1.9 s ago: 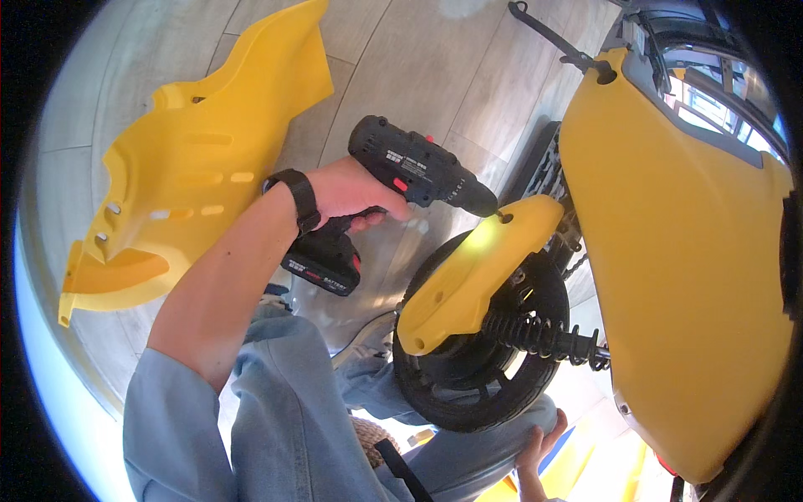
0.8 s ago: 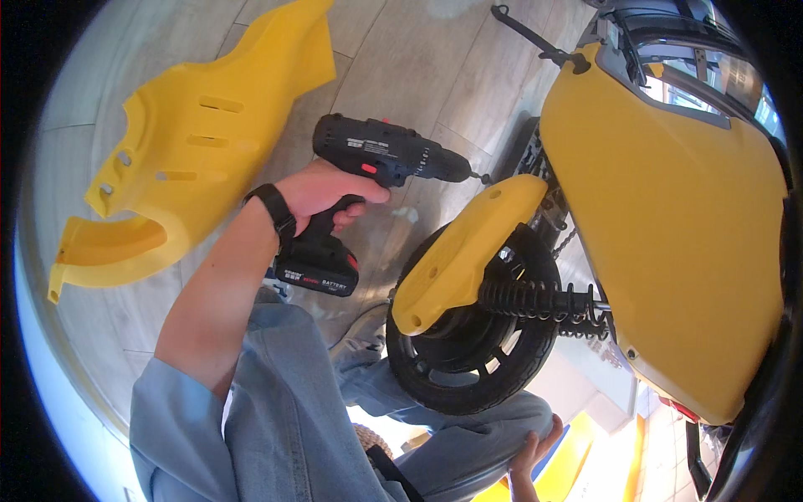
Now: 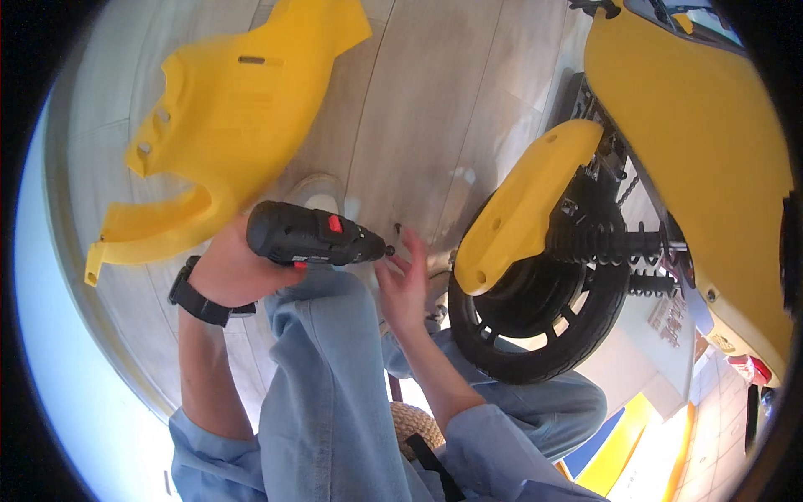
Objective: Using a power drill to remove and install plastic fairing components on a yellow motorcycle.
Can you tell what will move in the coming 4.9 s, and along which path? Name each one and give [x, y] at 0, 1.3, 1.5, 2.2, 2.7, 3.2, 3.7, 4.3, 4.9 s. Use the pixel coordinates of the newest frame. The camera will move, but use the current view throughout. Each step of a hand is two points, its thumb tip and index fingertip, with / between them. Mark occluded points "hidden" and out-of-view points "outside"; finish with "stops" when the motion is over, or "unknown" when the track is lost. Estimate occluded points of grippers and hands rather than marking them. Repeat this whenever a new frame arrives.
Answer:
black cordless drill: [307, 241] [325, 255] [314, 251] [372, 276] [380, 256] [389, 262] [381, 265] [393, 240] [387, 252]
small black screw: [390, 250] [395, 232] [393, 225] [386, 199] stops
metal screwdriver bit: hidden hidden [421, 258] [474, 267] hidden hidden hidden hidden hidden
left hand: [298, 273]/[300, 236] [319, 296]/[323, 256] [307, 296]/[311, 259] [364, 311]/[374, 276] [374, 290]/[386, 254] [373, 299]/[381, 260] [369, 299]/[372, 255] [386, 285]/[395, 244] [384, 289]/[393, 254]
right hand: [383, 264]/[406, 236] [383, 238]/[398, 227] [377, 236]/[394, 223] [415, 441]/[407, 420] [432, 429]/[419, 411] stops

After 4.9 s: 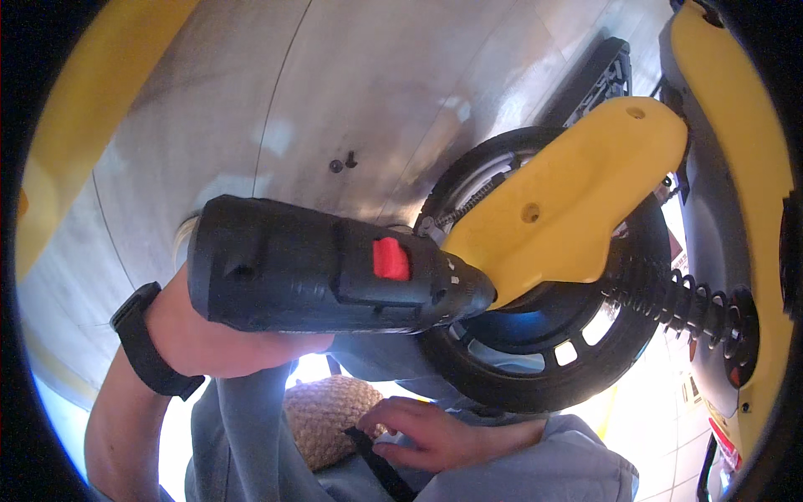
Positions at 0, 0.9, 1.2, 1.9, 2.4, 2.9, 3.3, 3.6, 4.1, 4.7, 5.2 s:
black cordless drill: [333, 276] [332, 274] [339, 304] [343, 297] [339, 290] [334, 257] [340, 219] [348, 231] [335, 241] [78, 333] hidden
metal screwdriver bit: hidden hidden hidden hidden hidden hidden hidden hidden hidden [396, 247] outside
left hand: [328, 335]/[341, 283] [352, 331]/[367, 318] [373, 384]/[384, 364] [375, 393]/[375, 379] [367, 382]/[377, 353] [336, 316]/[352, 292] [336, 264]/[346, 260] [354, 300]/[359, 274] [334, 317]/[345, 288] [144, 463]/[153, 391] unknown
right hand: [380, 445]/[366, 423] [383, 440]/[370, 417] [387, 443]/[372, 417] [393, 440]/[377, 415] [392, 445]/[377, 421] [421, 486]/[417, 468] outside/[424, 500] outside [461, 488]/[458, 473] outside outside

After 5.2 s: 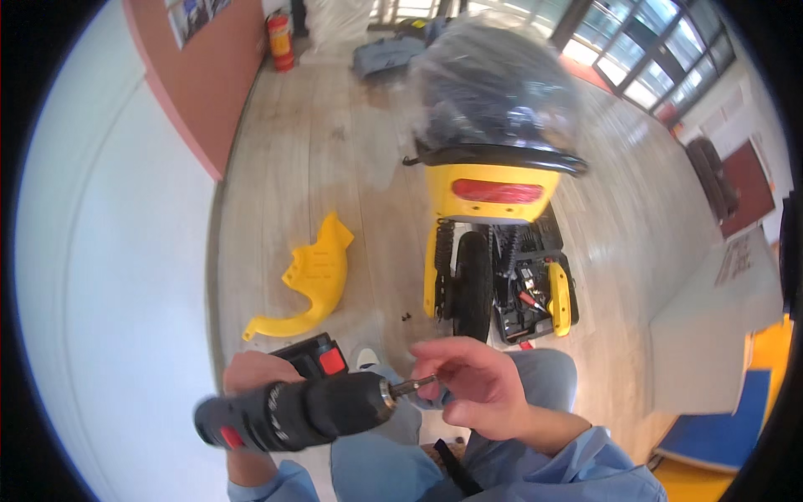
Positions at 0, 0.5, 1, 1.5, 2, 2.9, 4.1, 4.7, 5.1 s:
black cordless drill: [295, 404] [432, 497] outside [529, 477] [530, 460] [609, 412] [653, 309] [577, 322] [606, 346]
metal screwdriver bit: [418, 383] outside outside [590, 416] [585, 402] hidden [684, 377] hidden hidden
left hand: [308, 398]/[299, 384] [433, 457]/[454, 483] [467, 469]/outside [489, 453]/[513, 440] [482, 453]/[479, 423] [604, 436]/[593, 417] [641, 319]/[652, 332] [575, 324]/[576, 337] [610, 349]/[609, 362]
right hand: [447, 424]/[418, 355] outside outside [588, 449]/[587, 443] [633, 465]/[617, 437] [683, 465]/[696, 438] [690, 380]/[688, 381] [573, 327]/[569, 327] [534, 332]/[533, 329]

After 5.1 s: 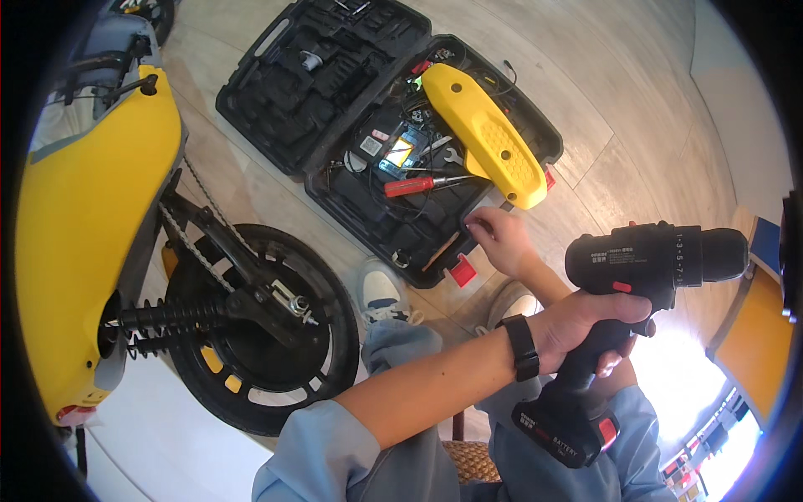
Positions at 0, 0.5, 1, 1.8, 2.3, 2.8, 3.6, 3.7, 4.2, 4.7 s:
black cordless drill: [631, 282] [589, 244] [568, 170] [522, 172] [566, 215] [571, 215] [570, 208] [574, 223] [572, 228] [600, 278]
metal socket bit: hidden hidden hidden [307, 189] [327, 189] [342, 175] hidden hidden hidden hidden
oblong yellow plastic cover: [484, 136] [484, 136] [484, 136] [484, 136] [484, 136] [484, 136] [483, 122] [471, 128] [510, 112] [582, 155]
left hand: [637, 306]/[642, 327] [591, 254]/[614, 291] [591, 184]/[606, 229] [575, 190]/[585, 215] [607, 246]/[611, 257] [607, 248]/[605, 263] [595, 227]/[592, 261] [599, 242]/[593, 274] [600, 252]/[596, 273] [621, 306]/[621, 308]
right hand: [474, 227]/[472, 220] [439, 201]/[442, 190] [341, 177]/[339, 173] [319, 191]/[339, 186] [341, 179]/[341, 172] [339, 178]/[350, 178] [460, 140]/[487, 117] [459, 155]/[489, 126] [506, 145]/[540, 120] [565, 159]/[598, 160]

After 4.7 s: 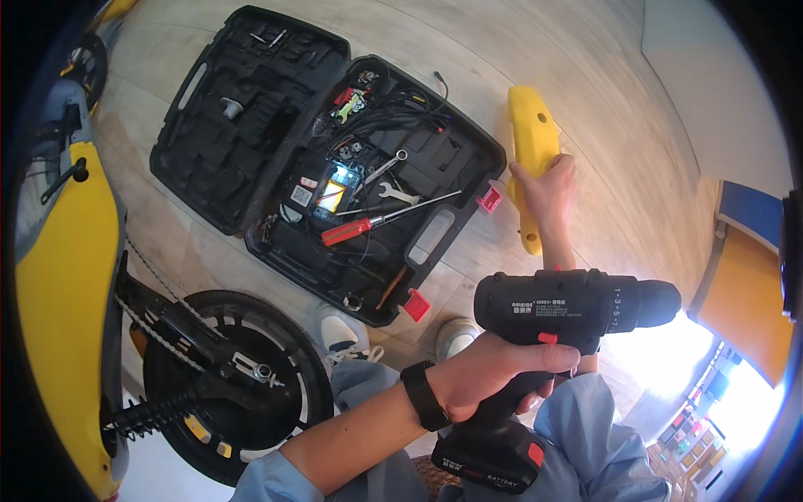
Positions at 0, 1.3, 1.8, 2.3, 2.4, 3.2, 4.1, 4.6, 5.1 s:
black cordless drill: [555, 324] [538, 318] [506, 281] [439, 227] [430, 217] [432, 264] hidden outside hidden
metal screwdriver bit: hidden hidden hidden hidden hidden hidden hidden [448, 433] [533, 431]
oblong yellow plastic cover: [534, 163] [524, 230] stops
left hand: [576, 356]/[580, 349] [562, 346]/[557, 350] [506, 306]/[522, 325] [454, 248]/[486, 272] [451, 239]/[483, 262] [458, 315]/[504, 342] unknown
right hand: [517, 167]/[553, 163] [491, 192]/[502, 198] [497, 220]/[496, 220] [390, 116]/[398, 114] [372, 97]/[379, 95] [471, 115]/[486, 131] unknown

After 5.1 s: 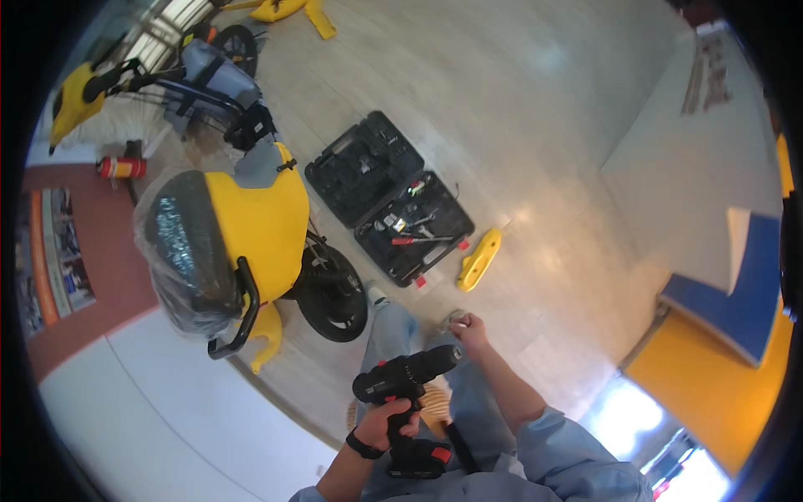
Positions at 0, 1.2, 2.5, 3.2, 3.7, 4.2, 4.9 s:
black cordless drill: [401, 383] [445, 279] [416, 272] [412, 268] [419, 266] stops
metal screwdriver bit: [457, 323] hidden [385, 191] hidden hidden hidden hidden
left hand: [402, 402]/[419, 402] [451, 282]/[460, 285] [419, 281]/[429, 271] [415, 277]/[426, 269] [424, 270]/[435, 267] [422, 270]/[432, 266] [419, 265]/[432, 266]
right hand: [448, 325]/[461, 325] [440, 213]/[446, 209] [384, 198]/[380, 191] [390, 137]/[394, 133] [370, 136]/[373, 134] [376, 138]/[376, 138] [387, 138]/[388, 134]

